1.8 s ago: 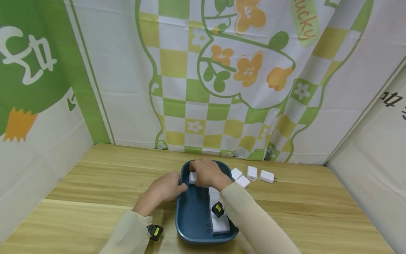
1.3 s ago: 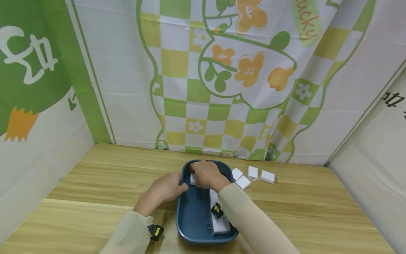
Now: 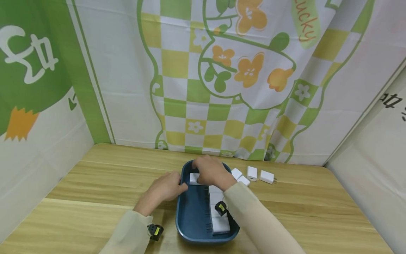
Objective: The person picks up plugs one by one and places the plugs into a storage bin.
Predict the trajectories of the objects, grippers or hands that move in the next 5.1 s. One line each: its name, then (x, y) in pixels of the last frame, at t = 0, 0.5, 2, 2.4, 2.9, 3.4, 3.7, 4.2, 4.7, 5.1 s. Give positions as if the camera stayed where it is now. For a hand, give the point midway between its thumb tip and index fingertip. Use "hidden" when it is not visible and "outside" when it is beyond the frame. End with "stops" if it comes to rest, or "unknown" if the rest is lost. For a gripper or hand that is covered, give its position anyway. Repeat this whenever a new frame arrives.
right hand: (191, 172) (198, 168) (236, 176) (236, 180) (236, 183) (234, 184) (235, 185) (238, 188) (236, 187) (236, 186)

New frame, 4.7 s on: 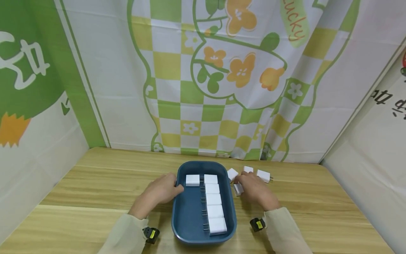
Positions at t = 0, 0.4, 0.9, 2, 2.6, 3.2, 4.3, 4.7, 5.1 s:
white plug adapter: (239, 188) (239, 186) (240, 183) (237, 178) (235, 177) (223, 176) (197, 180) (193, 183) (191, 186)
right hand: (232, 188) (232, 186) (233, 181) (227, 177) (225, 176) (214, 176) (188, 179) (186, 183) (185, 185)

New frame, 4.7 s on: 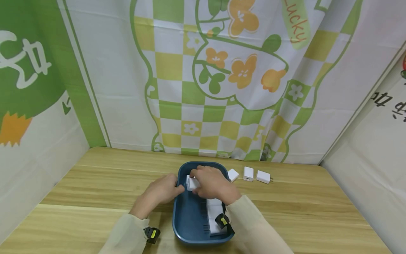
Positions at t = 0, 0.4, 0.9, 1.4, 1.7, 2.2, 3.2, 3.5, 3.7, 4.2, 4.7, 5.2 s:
white plug adapter: (194, 183) (192, 186) (192, 189) stops
right hand: (187, 183) (185, 186) (186, 188) (186, 190) (187, 191) (186, 192) (187, 188) (187, 188) (187, 188) (186, 187) (188, 183) (195, 179)

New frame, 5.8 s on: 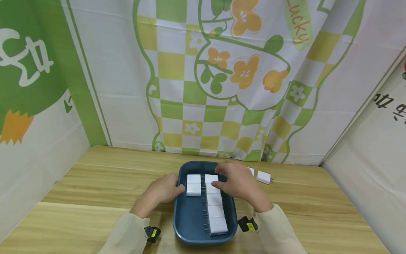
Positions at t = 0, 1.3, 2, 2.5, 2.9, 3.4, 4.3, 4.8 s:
white plug adapter: (264, 177) hidden (260, 176) (261, 176) (260, 176) (260, 177) (261, 178) (254, 176)
right hand: (208, 178) (238, 181) (248, 177) (252, 176) (254, 177) (254, 177) (254, 177) (245, 175)

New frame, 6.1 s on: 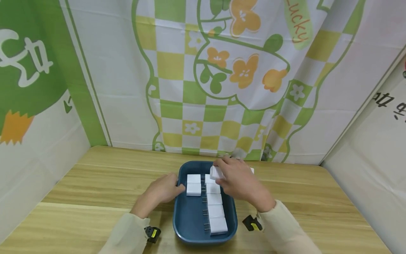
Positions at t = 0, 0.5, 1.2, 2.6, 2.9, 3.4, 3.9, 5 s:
white plug adapter: (216, 173) (206, 176) (197, 182) (192, 198) stops
right hand: (209, 173) (198, 176) (190, 180) (187, 197) (186, 198) (186, 199) (187, 198) (191, 186)

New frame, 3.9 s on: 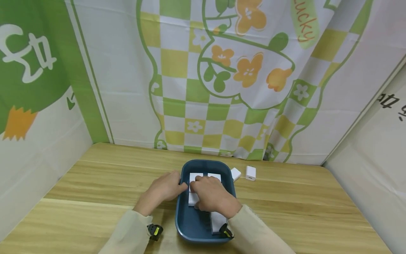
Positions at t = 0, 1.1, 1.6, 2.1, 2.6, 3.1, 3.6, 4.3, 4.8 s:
right hand: (189, 197) (193, 185) (204, 176) (222, 166) (231, 168) (240, 172) (241, 174) (244, 176) (245, 176)

